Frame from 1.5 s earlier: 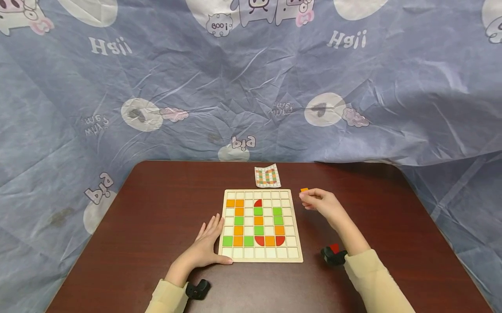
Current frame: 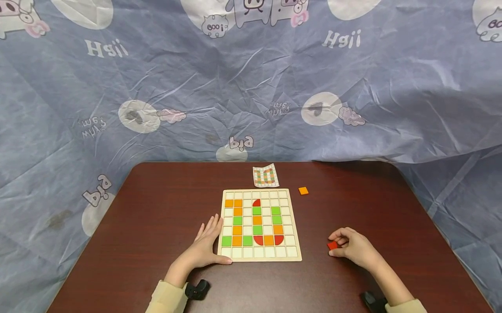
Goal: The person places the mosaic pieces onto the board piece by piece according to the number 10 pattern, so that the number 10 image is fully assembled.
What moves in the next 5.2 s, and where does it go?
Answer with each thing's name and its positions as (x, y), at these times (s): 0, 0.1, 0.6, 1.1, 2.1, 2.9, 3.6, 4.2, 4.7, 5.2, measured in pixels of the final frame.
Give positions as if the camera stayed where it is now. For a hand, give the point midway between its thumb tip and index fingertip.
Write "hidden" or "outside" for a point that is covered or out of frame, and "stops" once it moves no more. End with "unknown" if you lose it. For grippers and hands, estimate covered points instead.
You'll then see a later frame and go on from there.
red quarter-circle mosaic piece: (333, 246) (333, 246) (331, 246) (322, 231) (285, 197) (274, 201) stops
right hand: (334, 248) (335, 249) (333, 248) (326, 232) (291, 195) (279, 200) (279, 202) (292, 187) (310, 181) (309, 188)

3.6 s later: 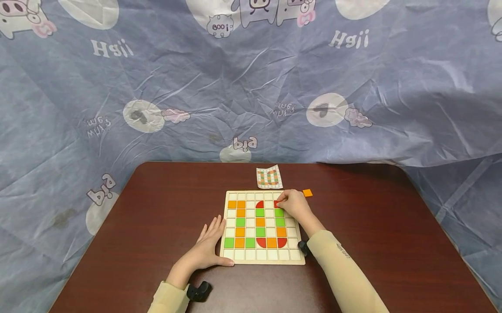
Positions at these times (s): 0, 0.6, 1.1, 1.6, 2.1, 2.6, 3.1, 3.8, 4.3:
orange square mosaic piece: (307, 193) (307, 193) (307, 193) (307, 192) (308, 193) (303, 189) (284, 188) (270, 201) (269, 204)
right hand: (283, 204) (296, 188) (314, 184) (313, 190) (312, 195) (308, 189) (291, 189) (275, 200) (274, 202)

